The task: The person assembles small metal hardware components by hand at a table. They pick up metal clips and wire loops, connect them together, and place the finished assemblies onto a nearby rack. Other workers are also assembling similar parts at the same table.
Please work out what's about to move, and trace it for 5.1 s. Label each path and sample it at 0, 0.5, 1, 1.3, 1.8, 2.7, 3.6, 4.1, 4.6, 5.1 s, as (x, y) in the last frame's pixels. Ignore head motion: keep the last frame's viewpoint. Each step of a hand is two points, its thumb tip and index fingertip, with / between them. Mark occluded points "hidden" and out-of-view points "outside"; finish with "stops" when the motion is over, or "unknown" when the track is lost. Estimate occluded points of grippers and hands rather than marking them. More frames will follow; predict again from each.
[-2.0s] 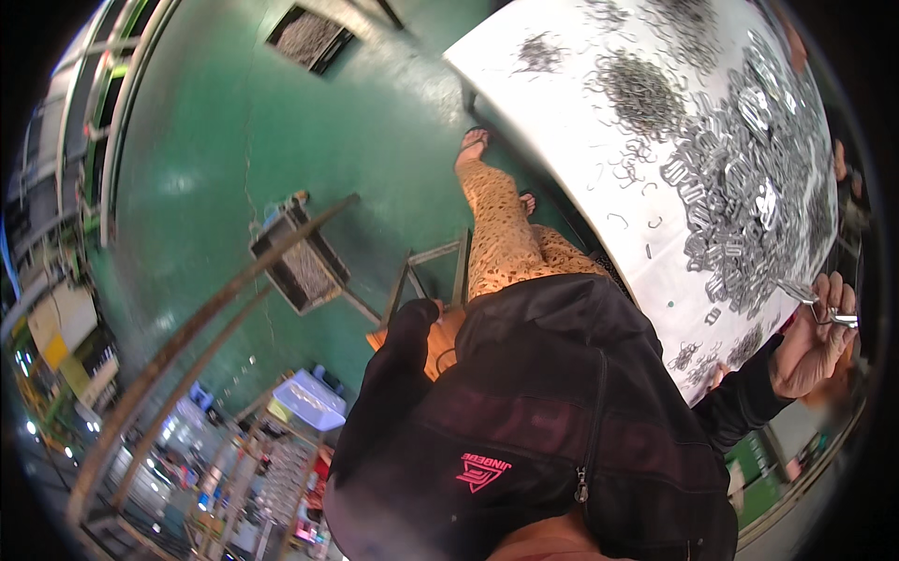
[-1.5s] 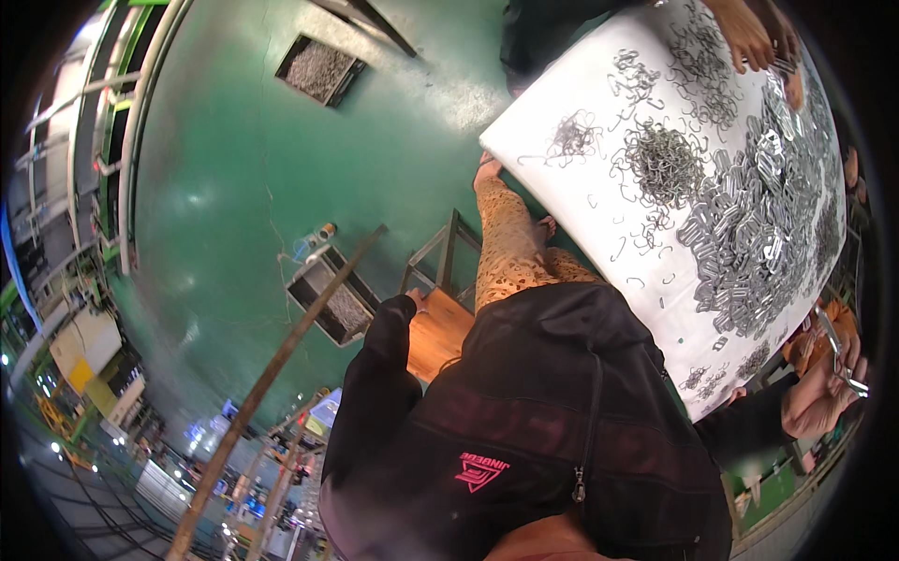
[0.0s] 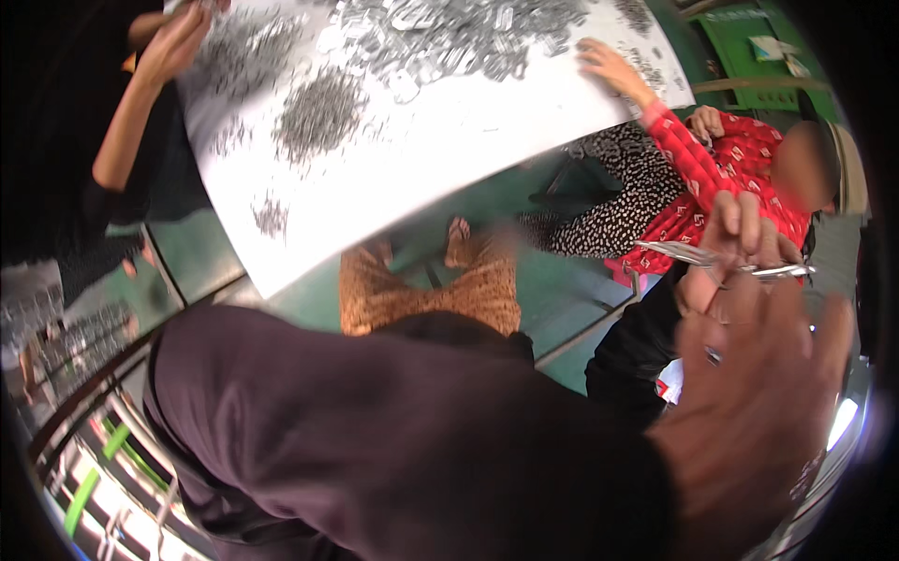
chain of linked metal buckles: (723, 259) (616, 272) (529, 224) (502, 232) (506, 255) (482, 259) (491, 234) (501, 214) (492, 214) (486, 216)
left hand: (807, 392)/(823, 327) (364, 111)/(342, 114) (350, 109)/(343, 108) (380, 131)/(382, 119) (498, 240)/(501, 235) (472, 272)/(472, 262) (479, 235)/(475, 220) (389, 139)/(385, 135) (349, 90)/(338, 89) (485, 213)/(483, 204)
right hand: (802, 270)/(804, 267) (637, 284)/(656, 270) (550, 233)/(555, 215) (517, 236)/(520, 216) (508, 253)/(514, 240) (423, 76)/(410, 61) (512, 226)/(518, 210) (516, 222)/(521, 210) (518, 215)/(510, 202) (500, 215)/(497, 200)

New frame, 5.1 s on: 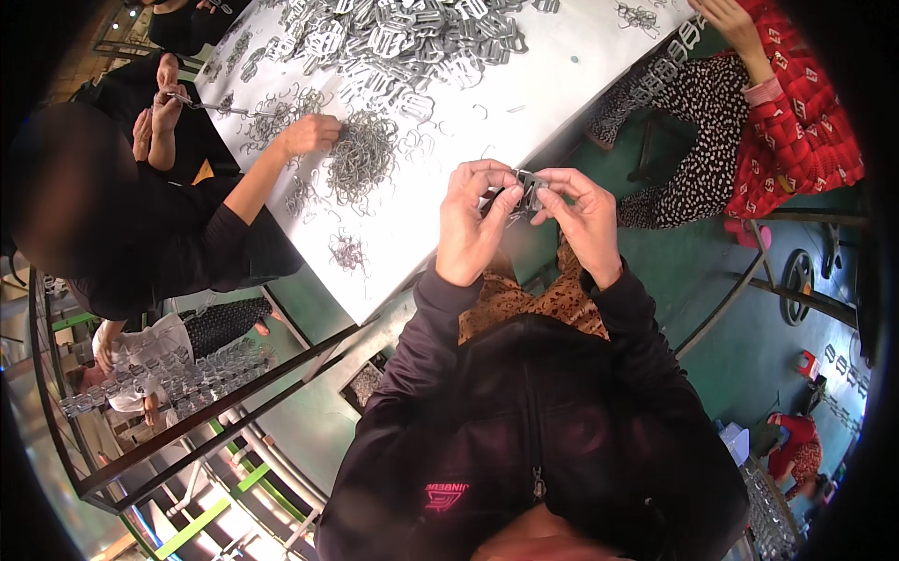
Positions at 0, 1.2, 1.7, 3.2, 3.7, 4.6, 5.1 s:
chain of linked metal buckles: (524, 196) (525, 208) (539, 190) (621, 196) (594, 176) (615, 170) (594, 194)
left hand: (517, 193)/(513, 184) (531, 201)/(529, 195) (536, 208)/(525, 194) (416, 250)/(413, 237) (377, 216)/(350, 210) (358, 176)/(354, 170) (374, 105)/(370, 99)
right hand: (542, 192)/(534, 177) (544, 145)/(533, 121) (558, 180)/(559, 152) (642, 193)/(645, 165) (621, 177)/(629, 155) (638, 177)/(647, 150) (622, 199)/(631, 173)

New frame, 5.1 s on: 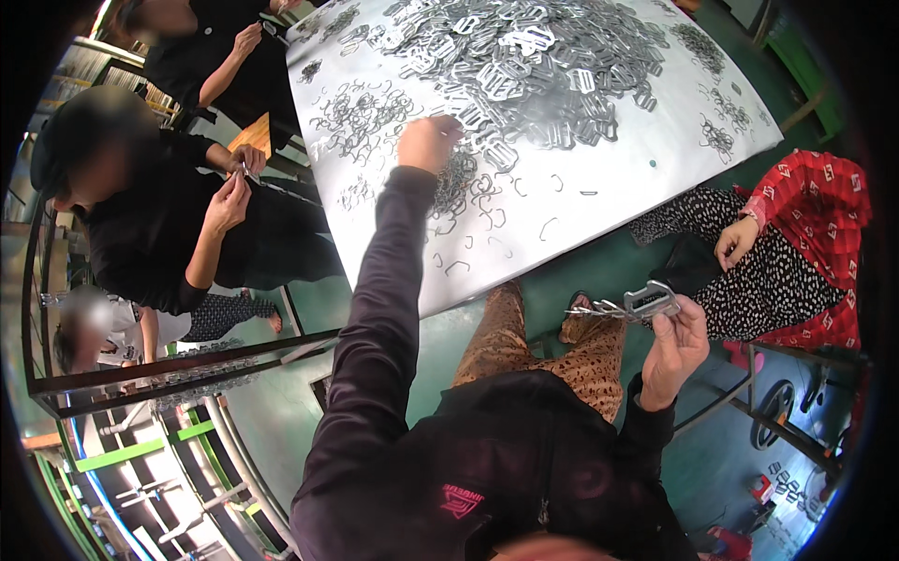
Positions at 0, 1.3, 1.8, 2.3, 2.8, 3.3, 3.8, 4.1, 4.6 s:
chain of linked metal buckles: (635, 303) (627, 299) (624, 300) (629, 303) (631, 286) (594, 300) (612, 293) (610, 293) (603, 296)
left hand: (461, 139)/(459, 131) (462, 173)/(449, 171) (446, 190)/(440, 185) (468, 173)/(465, 167) (437, 133)/(437, 133) (539, 191)/(539, 189) (605, 288)/(609, 278) (598, 298)/(601, 290) (591, 306)/(595, 298)
right hand: (656, 316)/(672, 296) (651, 310)/(665, 290) (647, 309)/(660, 289) (654, 314)/(668, 296) (648, 300)/(664, 281) (620, 301)/(623, 286) (613, 292)/(622, 277) (640, 259)/(640, 229) (595, 139)/(616, 118)

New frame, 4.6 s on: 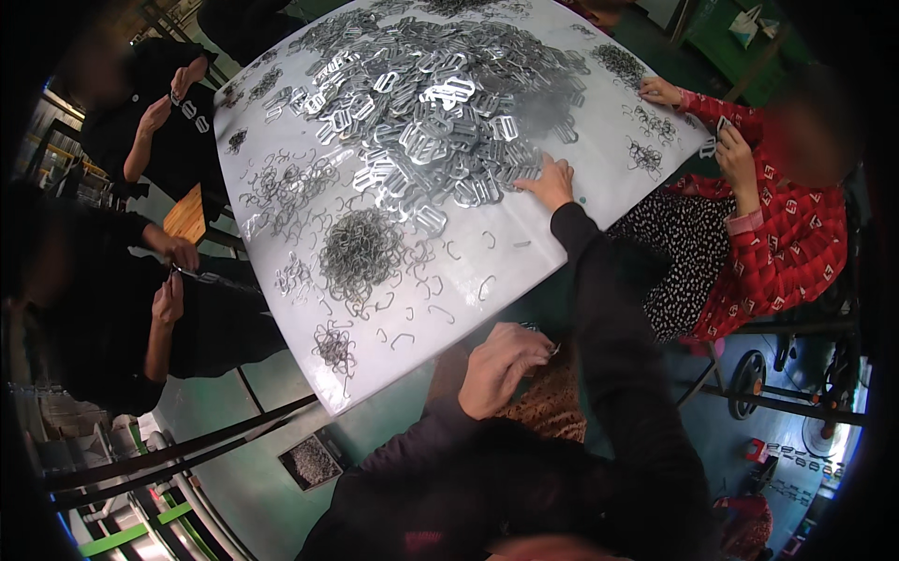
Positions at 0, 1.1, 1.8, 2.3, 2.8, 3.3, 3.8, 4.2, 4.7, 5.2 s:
chain of linked metal buckles: (551, 348) (541, 342) (535, 338) (533, 345) (529, 331) (559, 354) (561, 352) (549, 338) (534, 321) (524, 338)
left hand: (540, 359)/(543, 352) (541, 352)/(540, 343) (397, 232)/(385, 230) (494, 312)/(484, 303) (519, 326)/(507, 321) (552, 365)/(554, 357) (549, 358)/(552, 353) (527, 349)/(535, 345) (532, 343)/(534, 334) (448, 299)/(442, 286)
right hand: (522, 181)/(542, 157) (563, 336)/(563, 316) (554, 343)/(556, 328) (552, 353)/(554, 335) (539, 348)/(547, 333) (598, 295)/(595, 269) (515, 163)/(499, 137) (538, 193)/(540, 187) (552, 319)/(550, 308) (545, 343)/(547, 334)

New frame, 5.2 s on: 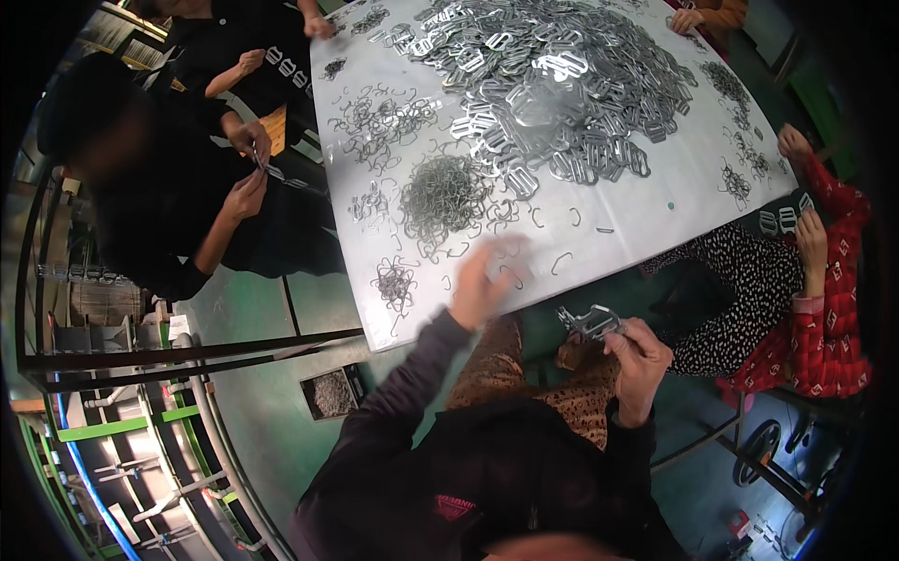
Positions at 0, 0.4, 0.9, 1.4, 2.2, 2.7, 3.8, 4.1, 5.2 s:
chain of linked metal buckles: (589, 323) (584, 321) (591, 330) (594, 333) (611, 330) (605, 305) (579, 317) (591, 314) (622, 327)
left hand: (524, 264)/(522, 249) (465, 161)/(463, 159) (493, 192)/(493, 192) (587, 335)/(588, 320) (598, 331)/(601, 327) (595, 316)/(597, 309) (448, 135)/(445, 134) (564, 261)/(560, 252) (611, 335)/(609, 332)
right hand: (607, 334)/(611, 325) (605, 331)/(609, 322) (605, 330)/(611, 311) (603, 340)/(607, 325) (590, 147)/(600, 131) (628, 295)/(633, 267) (607, 322)/(609, 310) (612, 315)/(611, 302) (635, 170)/(625, 146)

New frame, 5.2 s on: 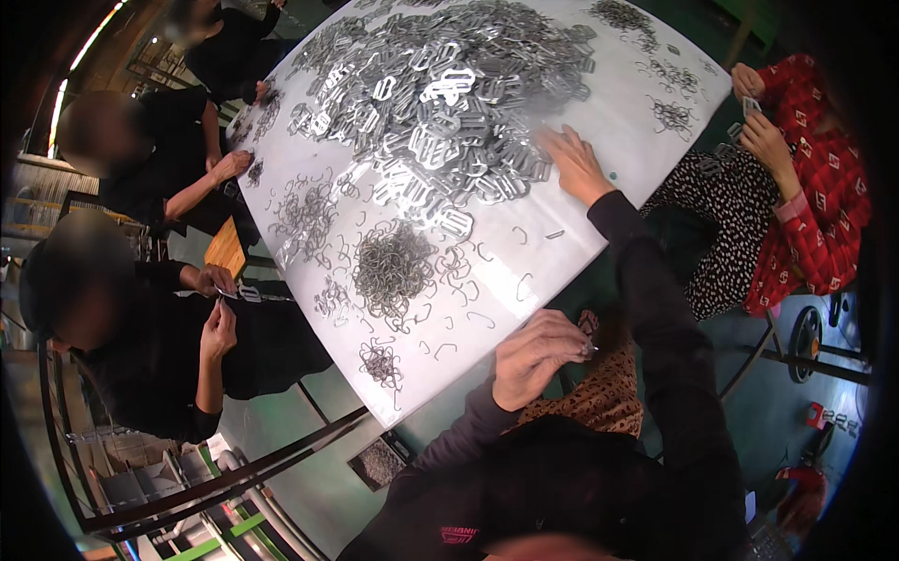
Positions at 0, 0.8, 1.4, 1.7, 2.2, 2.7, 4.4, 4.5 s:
chain of linked metal buckles: (589, 341) (589, 313) (556, 325) (564, 315) (596, 321) (639, 311) hidden hidden
left hand: (580, 353)/(577, 351) (579, 329)/(582, 320) (408, 231)/(407, 223) (386, 203)/(387, 197) (385, 196)/(382, 193) (376, 205)/(379, 196) unknown
right hand: (562, 155)/(543, 136) (604, 312)/(598, 269) (584, 323)/(585, 301) (594, 317)/(594, 293) (609, 308)/(609, 283) (667, 304)/(667, 283) unknown

